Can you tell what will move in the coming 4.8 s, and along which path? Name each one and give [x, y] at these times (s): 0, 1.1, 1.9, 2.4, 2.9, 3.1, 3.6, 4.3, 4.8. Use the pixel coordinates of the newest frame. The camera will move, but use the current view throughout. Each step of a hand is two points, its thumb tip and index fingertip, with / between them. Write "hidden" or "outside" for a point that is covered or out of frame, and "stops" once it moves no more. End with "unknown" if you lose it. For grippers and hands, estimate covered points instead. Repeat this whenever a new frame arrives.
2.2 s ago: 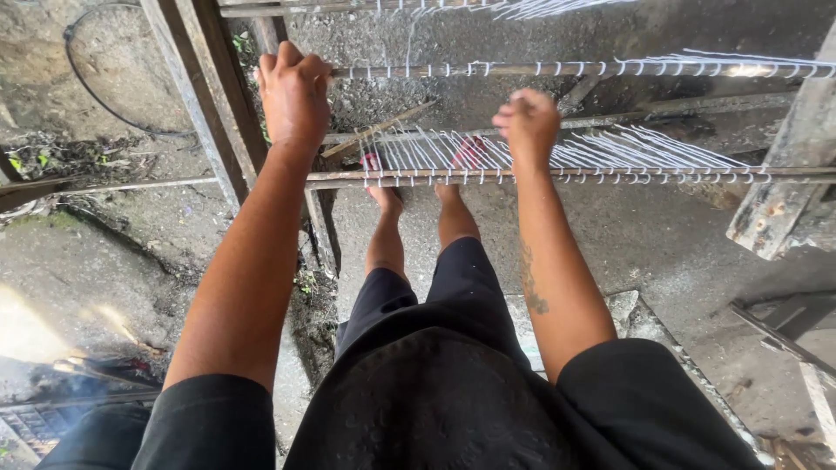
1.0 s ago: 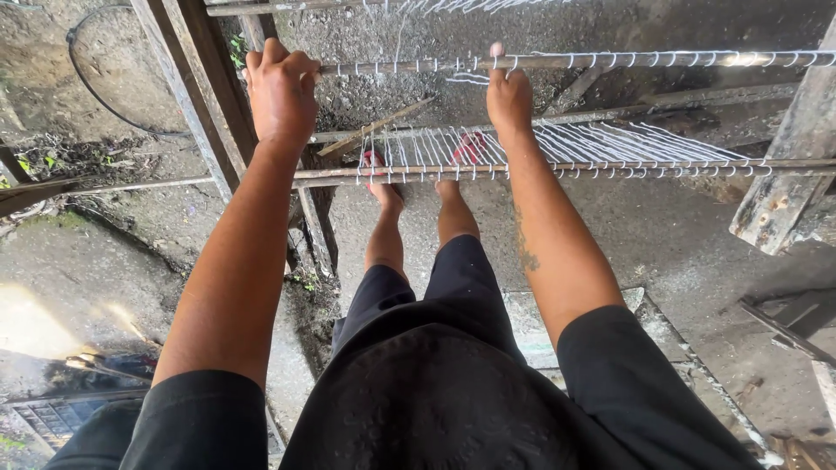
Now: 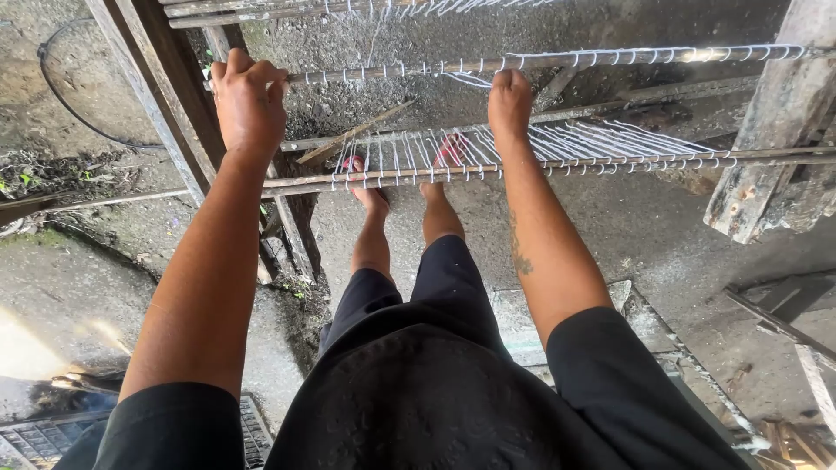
left hand: [276, 81]/[281, 80] [274, 81]/[281, 80] [277, 83]/[281, 83] [291, 136]/[290, 98] [284, 163]/[300, 92] [289, 170]/[302, 97] stops
right hand: [505, 76]/[495, 88] [538, 76]/[531, 90] [534, 71]/[548, 44] [584, 88]/[574, 99] [580, 77]/[564, 112] [571, 75]/[558, 91] [628, 78]/[620, 52] [594, 74]/[591, 94] [600, 55]/[586, 66]

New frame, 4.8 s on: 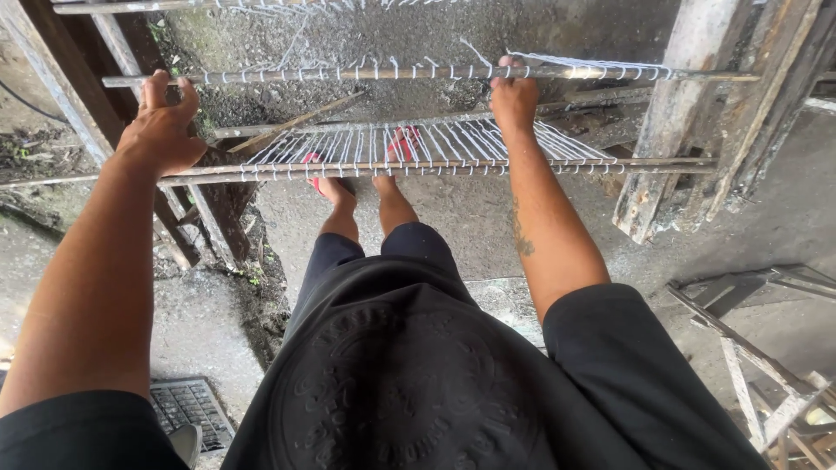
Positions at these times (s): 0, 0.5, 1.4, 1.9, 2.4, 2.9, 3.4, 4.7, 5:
left hand: [184, 153]/[194, 80] [190, 147]/[192, 80] [194, 148]/[192, 80] [192, 148]/[193, 82] [191, 147]/[197, 81] [196, 149]/[194, 86] [196, 150]/[194, 86] [200, 156]/[195, 86] [201, 156]/[195, 86]
right hand: [503, 57]/[496, 66] [554, 88]/[536, 83] [537, 57]/[530, 92] [534, 78]/[519, 85] [539, 95]/[545, 56] [586, 83]/[568, 86] [580, 84]/[565, 106] [561, 84]/[556, 104] [564, 90]/[553, 112]

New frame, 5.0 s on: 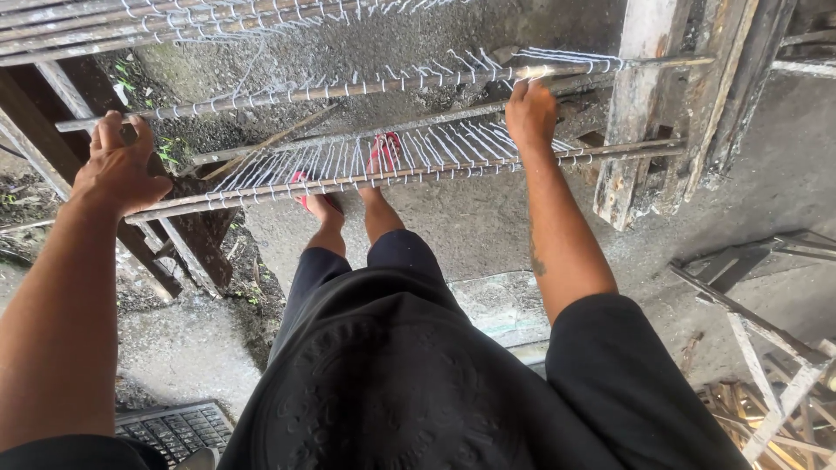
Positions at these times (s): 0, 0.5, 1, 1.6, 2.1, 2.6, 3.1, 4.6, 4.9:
wooden rod with hanging white strings: [400, 85] [402, 83] [402, 81] [401, 82] [403, 81] [395, 84] [391, 100] [410, 171] [410, 171]
wooden rod with hanging white strings: hidden [326, 13] [326, 13] [326, 13] [326, 13] [326, 13] [326, 13] [326, 13] outside
left hand: [160, 189]/[146, 120] [156, 188]/[141, 119] [154, 188]/[144, 119] [151, 188]/[141, 121] [152, 188]/[145, 117] [129, 149]/[138, 119] [161, 151]/[161, 144] [122, 141]/[104, 85] [114, 103]/[74, 31]
right hand: [526, 84]/[518, 106] [586, 106]/[589, 77] [554, 81]/[547, 96] [598, 75]/[627, 65] [590, 77]/[576, 85] [595, 105]/[611, 97] [468, 370]/[473, 369] [470, 99]/[476, 59] [462, 40]/outside

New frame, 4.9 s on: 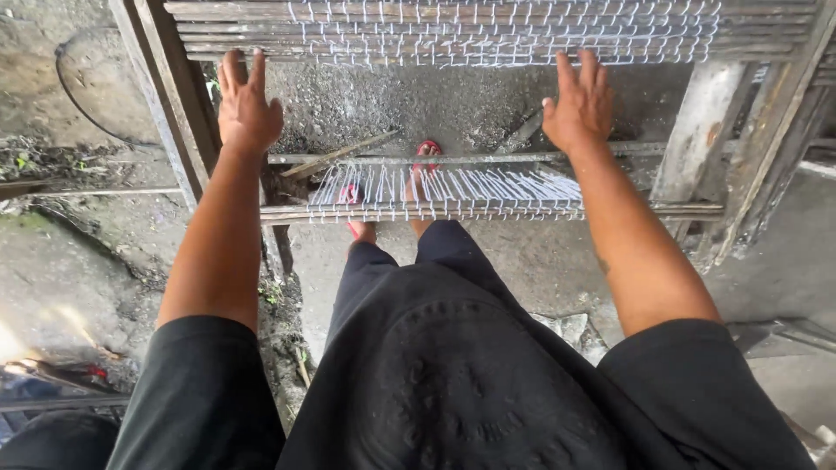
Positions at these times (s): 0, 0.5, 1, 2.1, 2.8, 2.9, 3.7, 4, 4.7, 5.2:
wooden rod with hanging white strings: [483, 59] [485, 108] [471, 177] [443, 166] [396, 108] [394, 107] [398, 109] [406, 111] [406, 113] [423, 113]
left hand: [266, 105]/[255, 47] [266, 134]/[266, 94] [266, 194]/[276, 159] [269, 156]/[277, 150] [255, 105]/[260, 105] [256, 107]/[260, 105] [255, 108]/[259, 112] stops
right hand: [549, 103]/[560, 52] [545, 143]/[550, 108] [523, 194]/[536, 166] [352, 180]/[353, 171] [325, 115]/[315, 124] [310, 117]/[308, 134] [321, 122]/[341, 113] [353, 111]/[343, 106] [339, 115]/[337, 138] [397, 125]/[409, 117]

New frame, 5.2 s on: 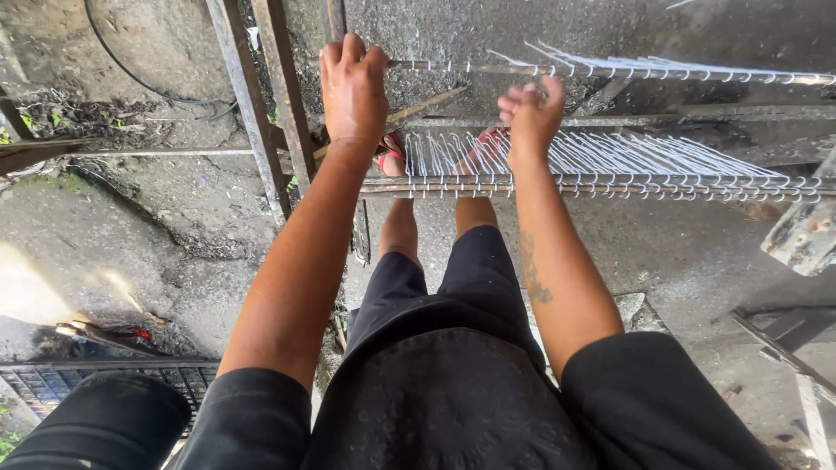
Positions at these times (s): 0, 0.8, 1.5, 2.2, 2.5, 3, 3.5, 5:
wooden rod with hanging white strings: [634, 72] [631, 74] [636, 75] [640, 75] [642, 76] [650, 76] [642, 76] [643, 76]
right hand: [533, 86]/[544, 76] [505, 82]/[492, 101] [498, 80]/[511, 71] [516, 93]/[513, 104] [530, 80]/[513, 102] [605, 86]/[614, 62] [551, 89]/[543, 101] [589, 84]/[572, 101]

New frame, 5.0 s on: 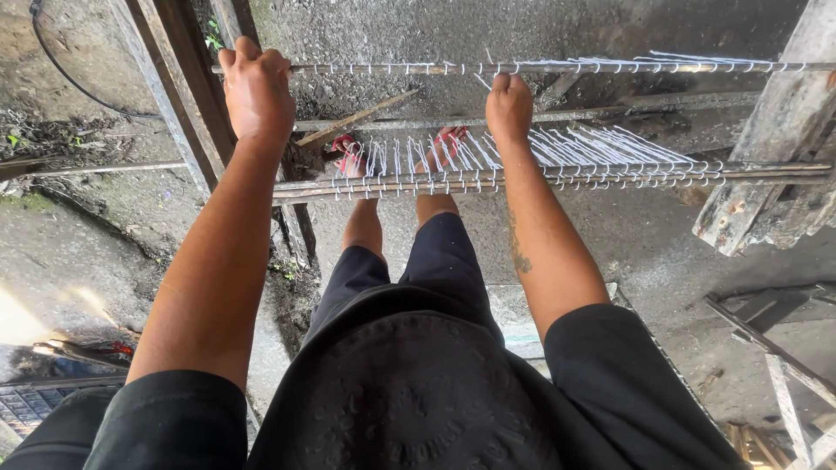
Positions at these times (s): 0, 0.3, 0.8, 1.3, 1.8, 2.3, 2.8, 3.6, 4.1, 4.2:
right hand: [505, 77]/[493, 94] [547, 88]/[553, 75] [537, 88]/[531, 103] [537, 75]/[523, 102] [619, 73]/[626, 52] [568, 83]/[559, 101] [568, 81]/[559, 97] [618, 87]/[607, 104] [606, 78]/[593, 105] [601, 78]/[587, 100]

